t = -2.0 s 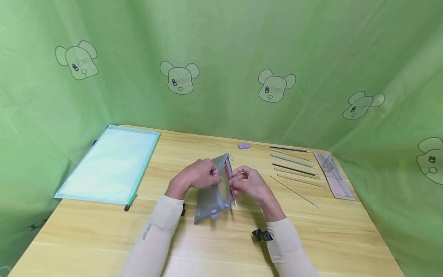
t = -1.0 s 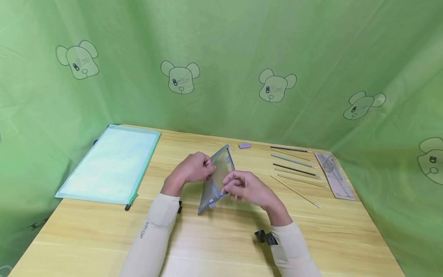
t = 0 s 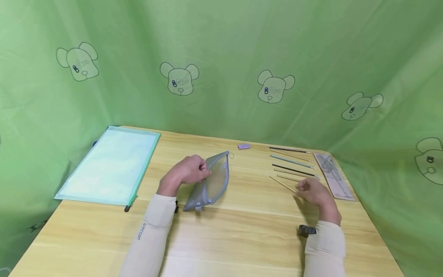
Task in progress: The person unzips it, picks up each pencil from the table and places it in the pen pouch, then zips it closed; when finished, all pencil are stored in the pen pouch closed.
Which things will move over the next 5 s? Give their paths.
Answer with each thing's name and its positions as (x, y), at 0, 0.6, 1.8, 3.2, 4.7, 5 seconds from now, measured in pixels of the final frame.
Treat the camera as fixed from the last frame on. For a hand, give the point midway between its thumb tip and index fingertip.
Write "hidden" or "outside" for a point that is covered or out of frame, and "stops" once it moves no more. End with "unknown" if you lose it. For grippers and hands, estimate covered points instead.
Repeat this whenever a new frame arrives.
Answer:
yellow pencil: (293, 192) (291, 194) (273, 189) (235, 182) hidden hidden
right hand: (306, 188) (302, 193) (286, 195) (251, 189) (269, 171) (295, 173)

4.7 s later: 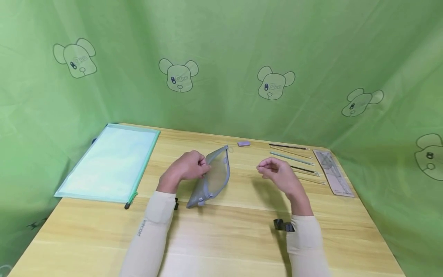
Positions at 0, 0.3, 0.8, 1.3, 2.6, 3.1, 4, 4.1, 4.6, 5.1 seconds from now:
yellow pencil: (309, 180) (309, 180) (309, 180) (299, 179) (298, 192) (284, 188) (298, 193) (296, 193) (280, 193) (271, 190)
right hand: (269, 168) (294, 170) (303, 177) (304, 180) (306, 189) (292, 187) (302, 192) (300, 192) (289, 191) (280, 188)

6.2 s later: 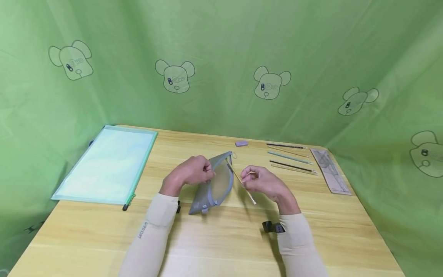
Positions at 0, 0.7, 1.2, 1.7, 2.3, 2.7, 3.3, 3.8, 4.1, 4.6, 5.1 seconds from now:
yellow pencil: (242, 183) (223, 180) (218, 175) hidden hidden hidden hidden hidden hidden hidden hidden
yellow pencil: (293, 170) (293, 170) (293, 170) (293, 170) (293, 170) (293, 170) (291, 171) (280, 180) (277, 181) (278, 182) (273, 181)
left hand: (221, 176) (223, 175) (217, 171) (218, 171) (215, 172) stops
right hand: (253, 182) (242, 175) (242, 183) (235, 182) (284, 170) (300, 168) (304, 178) (291, 183) (287, 181) (293, 185) (291, 190)

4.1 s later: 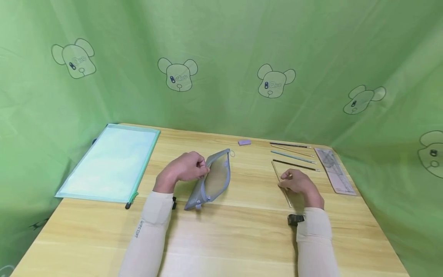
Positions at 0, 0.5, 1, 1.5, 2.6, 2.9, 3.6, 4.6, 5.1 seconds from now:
yellow pencil: (282, 184) (282, 185) (278, 185) (262, 183) (235, 179) (236, 180) (213, 181) hidden hidden
right hand: (291, 181) (297, 184) (294, 190) (278, 186) (258, 184) (255, 182) (240, 177) (299, 165) (303, 167)

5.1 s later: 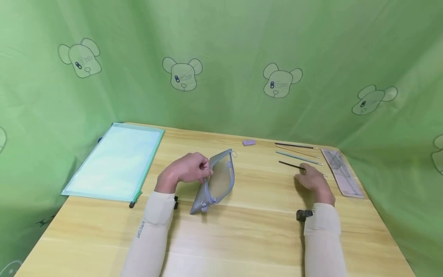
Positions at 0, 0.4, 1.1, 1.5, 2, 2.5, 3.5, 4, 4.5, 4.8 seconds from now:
gray mesh pen pouch: (216, 182) (216, 182) (215, 183) (215, 182) (215, 182) (215, 180) (221, 182) (228, 185) (224, 180) (224, 181)
black pencil: (301, 168) (299, 181) (284, 182) (282, 182) (273, 182) (268, 181) (244, 180) (239, 178) (222, 174) (221, 174)
left hand: (219, 174) (219, 175) (219, 175) (219, 175) (218, 174) (217, 172) (226, 175) (234, 177) (228, 171) (227, 172)
right hand: (309, 168) (312, 180) (307, 179) (290, 178) (282, 178) (277, 178) (257, 179) (250, 173) (247, 180) (247, 180)

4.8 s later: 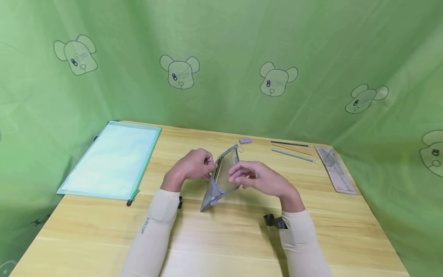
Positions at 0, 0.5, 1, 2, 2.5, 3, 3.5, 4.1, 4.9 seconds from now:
teal pencil: (293, 156) (293, 156) (290, 155) (269, 177) (268, 179) (258, 179) (258, 178) (247, 170) (243, 181)
left hand: (225, 169) (220, 171) (220, 171) (216, 171) stops
right hand: (244, 176) (292, 155) (307, 157) (283, 179) (283, 171) (271, 176) (271, 177) (263, 168) (258, 175)

